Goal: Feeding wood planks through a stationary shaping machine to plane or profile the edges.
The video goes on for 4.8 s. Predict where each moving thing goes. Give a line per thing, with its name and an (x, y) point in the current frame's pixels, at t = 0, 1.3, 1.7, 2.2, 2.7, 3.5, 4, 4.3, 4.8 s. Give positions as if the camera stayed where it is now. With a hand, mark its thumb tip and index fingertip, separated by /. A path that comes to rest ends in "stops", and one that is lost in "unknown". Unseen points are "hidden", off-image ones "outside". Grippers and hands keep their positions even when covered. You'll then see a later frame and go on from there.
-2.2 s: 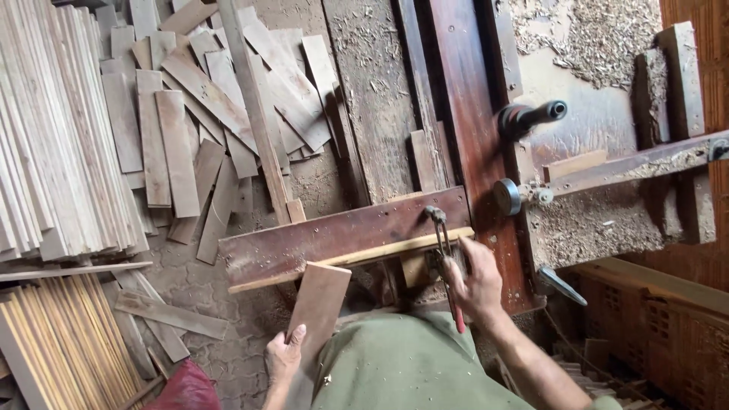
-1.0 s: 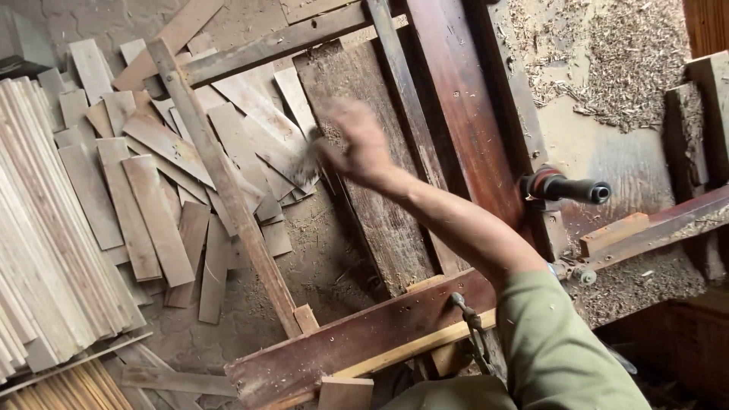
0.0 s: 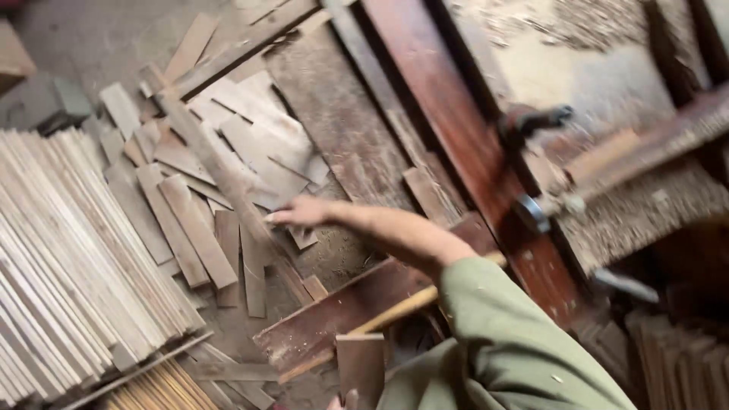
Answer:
light brown wooden plank: (360, 374) (335, 302) (387, 258) (401, 264) (408, 244) (397, 257) (401, 248) (402, 241) (398, 248)
dark red wooden sliding carriage with yellow fence: (370, 302) (370, 302) (370, 302) (370, 302) (370, 302) (354, 304) (354, 295) (354, 290) (352, 296)
metal toggle clamp with red handle: hidden (479, 285) (473, 291) (463, 289) (472, 282) (462, 270) stops
left hand: (351, 381)/(344, 386) (369, 241)/(344, 265) (437, 223)/(409, 236) (423, 231)/(418, 241) (436, 282)/(417, 250) (436, 287)/(416, 253) (433, 282)/(413, 250) (431, 277)/(411, 246) (432, 278)/(416, 244)
right hand: (277, 223)/(277, 205) (495, 334)/(495, 329) (498, 340)/(486, 336) (488, 336)/(485, 340) (490, 327)/(488, 339) (477, 316)/(483, 308) stops

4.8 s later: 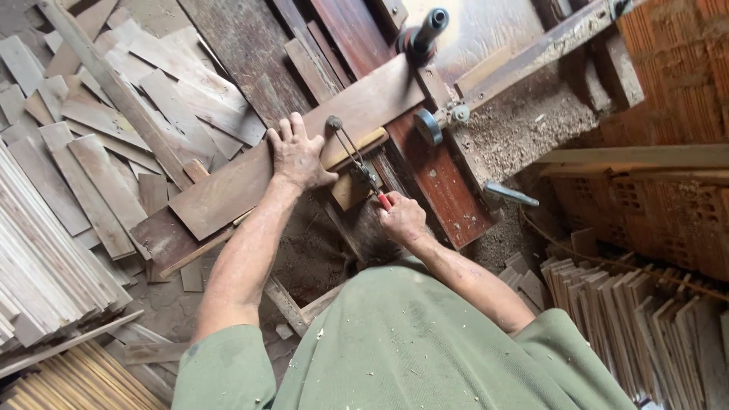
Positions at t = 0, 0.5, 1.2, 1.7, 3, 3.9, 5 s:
light brown wooden plank: (297, 148) (296, 147) (295, 145) (295, 140) (285, 123) (283, 96) (266, 99)
dark red wooden sliding carriage with yellow fence: (262, 200) (267, 199) (264, 187) (261, 184) (253, 173) (258, 134) (234, 142)
metal toggle clamp with red handle: (364, 173) (359, 174) (357, 177) (357, 172) (346, 156) (347, 122) (338, 128)
left hand: (333, 176)/(314, 144) (253, 231)/(238, 201) (248, 226)/(236, 196) (248, 222)/(234, 193) (240, 209)/(228, 178) (283, 131)/(252, 122) (286, 93)/(246, 96)
right hand: (377, 206)/(384, 201) (374, 209)/(381, 206) (367, 202)/(375, 203) (365, 198)/(375, 200) (358, 184)/(368, 186) (357, 147)/(367, 145) (363, 141)/(361, 151)

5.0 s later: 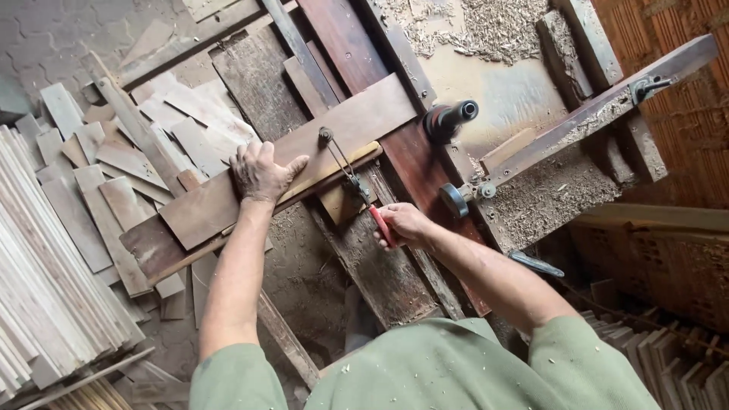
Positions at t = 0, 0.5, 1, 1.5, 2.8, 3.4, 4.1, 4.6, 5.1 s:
light brown wooden plank: (289, 162) (290, 153) (294, 156) (180, 176) (507, 345) (528, 359) (485, 282) (470, 257) (461, 234)
dark red wooden sliding carriage with yellow fence: (253, 207) (253, 197) (311, 280) stops
metal toggle clamp with red handle: (357, 186) (347, 180) (358, 188) (340, 194) (420, 284) stops
left hand: (309, 158)/(272, 157) (305, 151)/(266, 147) (301, 152)/(261, 147) (176, 187)/(166, 195) (506, 364)/(503, 369) (511, 350)/(506, 362) (440, 185)/(399, 185) (424, 168)/(389, 174) (420, 143)/(390, 151)
right hand: (379, 207)/(376, 216) (364, 197)/(371, 216) (377, 197)/(385, 198) (359, 237)/(362, 213) outside outside (546, 359)/(529, 354) (534, 343)/(519, 336) (531, 324)/(518, 317)

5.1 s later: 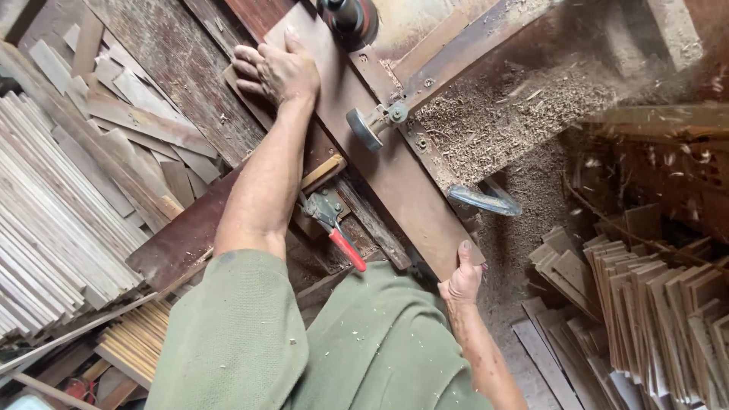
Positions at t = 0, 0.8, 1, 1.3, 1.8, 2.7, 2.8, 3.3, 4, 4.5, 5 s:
light brown wooden plank: (370, 146) (374, 124) (370, 131) (353, 106) (328, 62) (301, 51) (305, 48) (297, 15) outside outside outside
left hand: (289, 32)/(265, 51) (318, 37)/(288, 59) (315, 46)/(289, 66) (299, 29)/(278, 47) outside (320, 52)/(297, 59) (313, 41)/(292, 47) outside outside outside unknown
right hand: (466, 243)/(461, 234) (454, 227)/(478, 220) (405, 255)/(415, 238) (391, 244)/(399, 218) (347, 196)/(353, 165) (331, 211)/(333, 169) (328, 200)/(328, 155) (299, 142)/(299, 91) (269, 87)/(265, 33) (248, 45)/outside outside

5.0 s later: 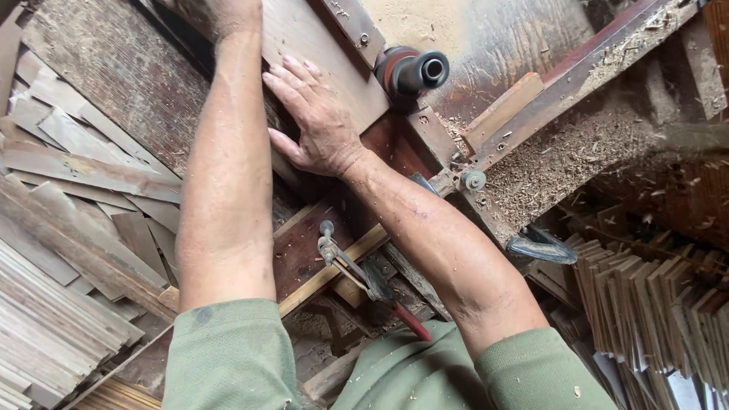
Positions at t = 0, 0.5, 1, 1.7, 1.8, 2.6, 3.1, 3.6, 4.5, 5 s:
light brown wooden plank: (308, 46) (220, 44) (241, 134) outside outside hidden hidden hidden hidden hidden
pale wooden plank: hidden hidden hidden hidden hidden (353, 382) (353, 382) (353, 382) (304, 355) (323, 386)
right hand: (270, 130)/(268, 74) (260, 231)/(250, 193) (516, 367)/(519, 337) (502, 383)/(506, 356) (517, 377)/(523, 351) (457, 379)/(449, 377) outside outside outside outside

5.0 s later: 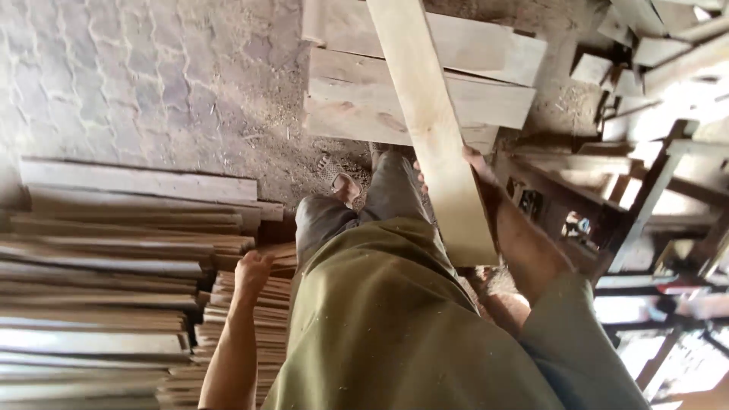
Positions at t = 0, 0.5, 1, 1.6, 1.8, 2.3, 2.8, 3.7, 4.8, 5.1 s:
pale wooden plank: (433, 125) (280, 186) (250, 196) (469, 104) (407, 133) (492, 85) outside (464, 161) (462, 158) (473, 164)
metal toggle clamp with red handle: (692, 324) (692, 324) (692, 324) (506, 278) (501, 282) (525, 284) (525, 291) (529, 287) (536, 284) (517, 272)
left hand: (273, 253)/(262, 261) (278, 255)/(283, 248) outside/(416, 367) (522, 341)/(540, 325) (522, 297)/(537, 277) (614, 267)/(623, 253) (698, 116)/(706, 112) (587, 241)/(588, 231) (549, 276)/(570, 251) (549, 269)/(570, 249)
right hand: (457, 149)/(421, 149) (355, 251)/(354, 239) (424, 353)/(410, 344) (514, 347)/(527, 339) (526, 352)/(527, 339) (549, 352)/(537, 349) (545, 337)/(533, 328) (539, 322)/(522, 310) (537, 311)/(531, 303) (528, 305)/(524, 302)

